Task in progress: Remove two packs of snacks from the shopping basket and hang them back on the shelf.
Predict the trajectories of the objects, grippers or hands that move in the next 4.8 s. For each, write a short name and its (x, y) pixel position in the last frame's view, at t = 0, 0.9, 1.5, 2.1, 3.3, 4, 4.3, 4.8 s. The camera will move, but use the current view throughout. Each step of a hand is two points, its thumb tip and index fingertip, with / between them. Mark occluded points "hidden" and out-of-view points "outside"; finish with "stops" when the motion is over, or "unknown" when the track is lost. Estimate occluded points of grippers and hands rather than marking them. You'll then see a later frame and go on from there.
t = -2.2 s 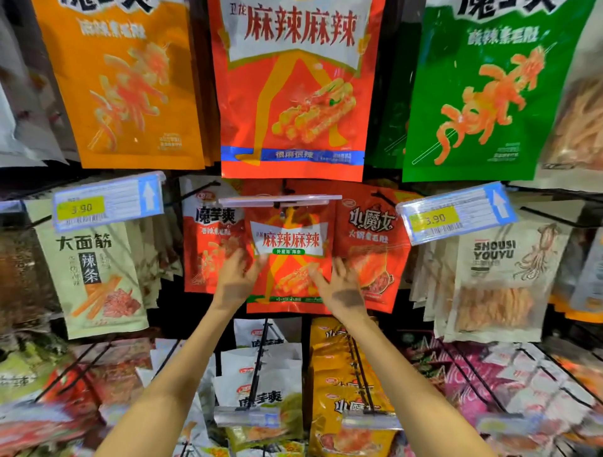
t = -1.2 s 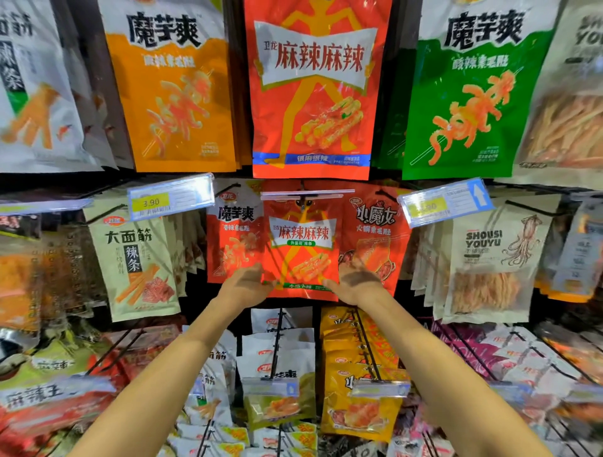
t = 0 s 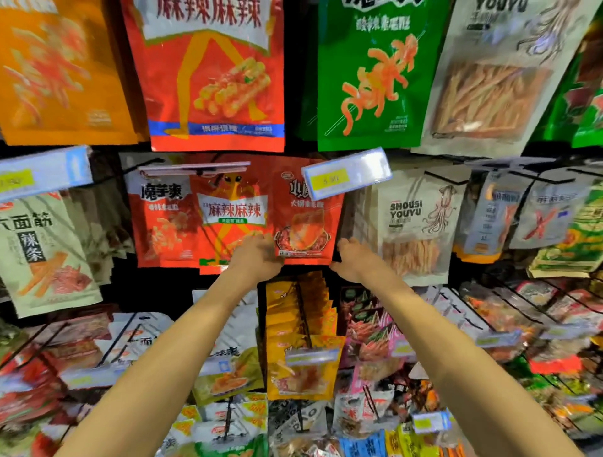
right hand: (332, 257)/(342, 245) (333, 218)/(329, 215) (327, 222)/(336, 220) (322, 230)/(321, 230) (379, 296)/(378, 270) (460, 256)/(463, 242) (468, 242)/(466, 236) (424, 212)/(437, 206)

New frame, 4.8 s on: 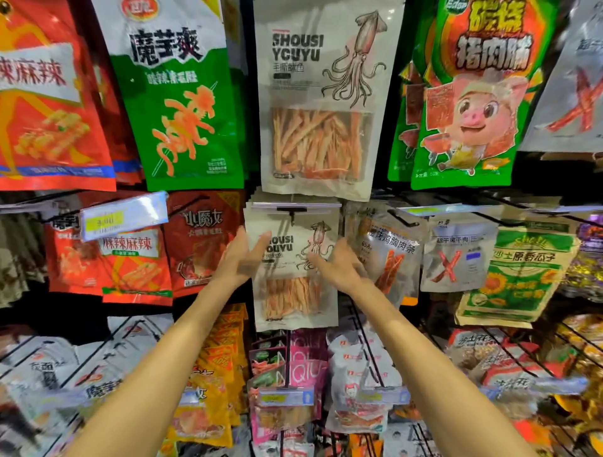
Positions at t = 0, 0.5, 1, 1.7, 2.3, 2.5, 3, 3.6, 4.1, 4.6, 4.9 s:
left hand: (270, 229)/(249, 225) (264, 224)/(257, 217) (264, 268)/(258, 263) (264, 260)/(259, 258) (268, 268)/(256, 263) (275, 284)/(268, 277) (283, 323)/(265, 300) (355, 321)/(331, 297) (375, 249)/(356, 245) (364, 208)/(363, 231) (365, 219)/(366, 226)
right hand: (301, 249)/(334, 241) (304, 238)/(316, 245) (308, 283)/(327, 266) (298, 278)/(316, 265) (305, 286)/(315, 272) (308, 293)/(313, 282) (346, 347)/(359, 327) (426, 331)/(434, 309) (419, 267)/(431, 249) (396, 229)/(414, 248) (397, 235)/(395, 247)

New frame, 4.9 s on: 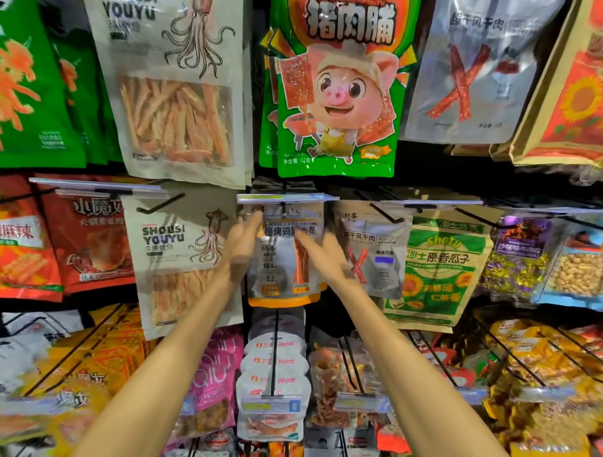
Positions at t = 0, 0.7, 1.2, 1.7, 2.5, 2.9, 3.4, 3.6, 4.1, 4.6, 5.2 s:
small silver beef jerky pack: (375, 249) (375, 249) (375, 249) (375, 249) (375, 249) (375, 249) (366, 247) (363, 248) (355, 247) (350, 243) (349, 244)
left hand: (261, 211)/(269, 219) (261, 230)/(260, 226) (264, 269)/(255, 250) (267, 271)/(266, 262) (276, 320)/(254, 305) (316, 320)/(292, 304) (353, 255)/(327, 245) (350, 248)/(331, 253) (333, 250)/(332, 261) (338, 264)/(327, 269) (337, 270)/(329, 272)
right hand: (298, 230)/(301, 243) (283, 251)/(303, 263) (286, 276)/(316, 248) (288, 274)/(311, 260) (347, 321)/(354, 295) (389, 325)/(394, 297) (401, 271)/(412, 259) (392, 264)/(405, 259) (377, 259)/(384, 266) (372, 264)/(388, 287) (375, 269)/(386, 279)

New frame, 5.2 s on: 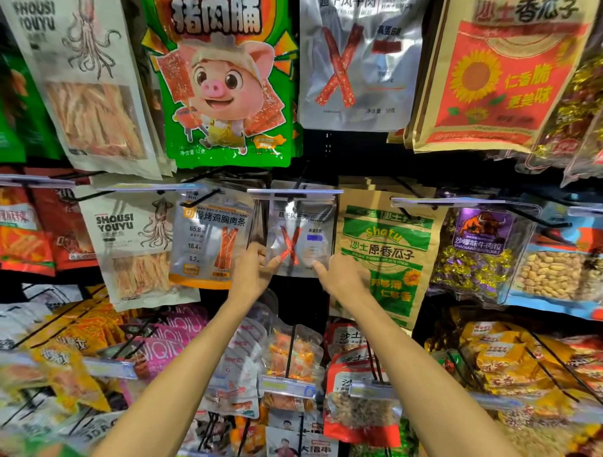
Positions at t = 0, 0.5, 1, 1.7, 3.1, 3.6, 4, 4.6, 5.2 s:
left hand: (279, 258)/(269, 260) (290, 294)/(276, 276) (351, 304)/(331, 284) (357, 227)/(336, 226) (355, 265)/(357, 262) (355, 267)/(352, 265) (348, 287)/(326, 283) (436, 287)/(415, 277) (474, 249)/(432, 239)
right hand: (318, 259)/(334, 269) (356, 287)/(368, 279) (436, 303)/(447, 285) (417, 236)/(427, 242) (398, 276)/(406, 265) (396, 276)/(400, 277) (413, 298)/(422, 285) (498, 297)/(505, 289) (510, 274)/(522, 261)

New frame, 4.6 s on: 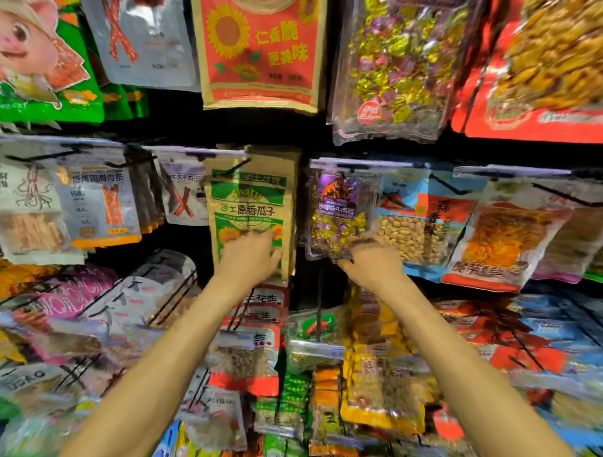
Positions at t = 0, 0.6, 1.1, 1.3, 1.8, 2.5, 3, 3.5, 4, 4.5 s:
left hand: (281, 246)/(269, 237) (328, 213)/(298, 204) (320, 224)/(307, 236) (319, 232)/(308, 244) (318, 233)/(305, 243) (317, 236)/(300, 242) (325, 264)/(305, 250) (373, 278)/(350, 258) (392, 246)/(373, 228) (400, 212)/(379, 209)
right hand: (340, 257)/(356, 251) (360, 237)/(378, 227) (350, 235)/(368, 246) (352, 241)/(368, 250) (351, 240)/(361, 251) (352, 241)/(374, 251) (378, 268)/(388, 259) (442, 278)/(449, 264) (458, 262)/(469, 244) (446, 233)/(460, 235)

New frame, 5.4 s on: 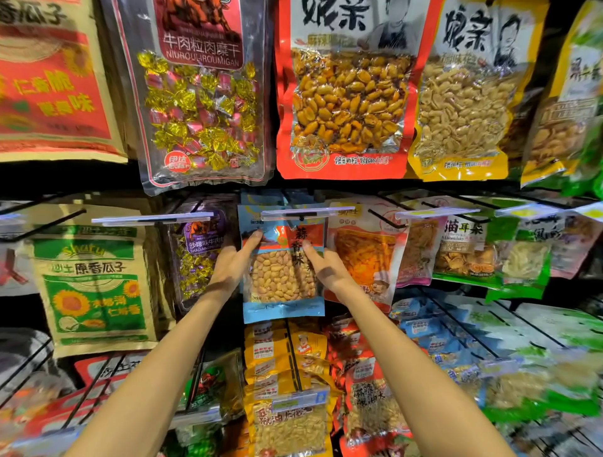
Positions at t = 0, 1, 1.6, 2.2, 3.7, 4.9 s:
left hand: (258, 231)/(255, 248) (258, 245)/(257, 245) (263, 265)/(259, 263) (266, 271)/(258, 265) (294, 330)/(270, 310) (343, 301)/(321, 284)
right hand: (299, 239)/(312, 265) (299, 243)/(310, 249) (304, 285)/(312, 279) (288, 281)/(311, 271) (361, 333)/(359, 302) (407, 301)/(401, 279)

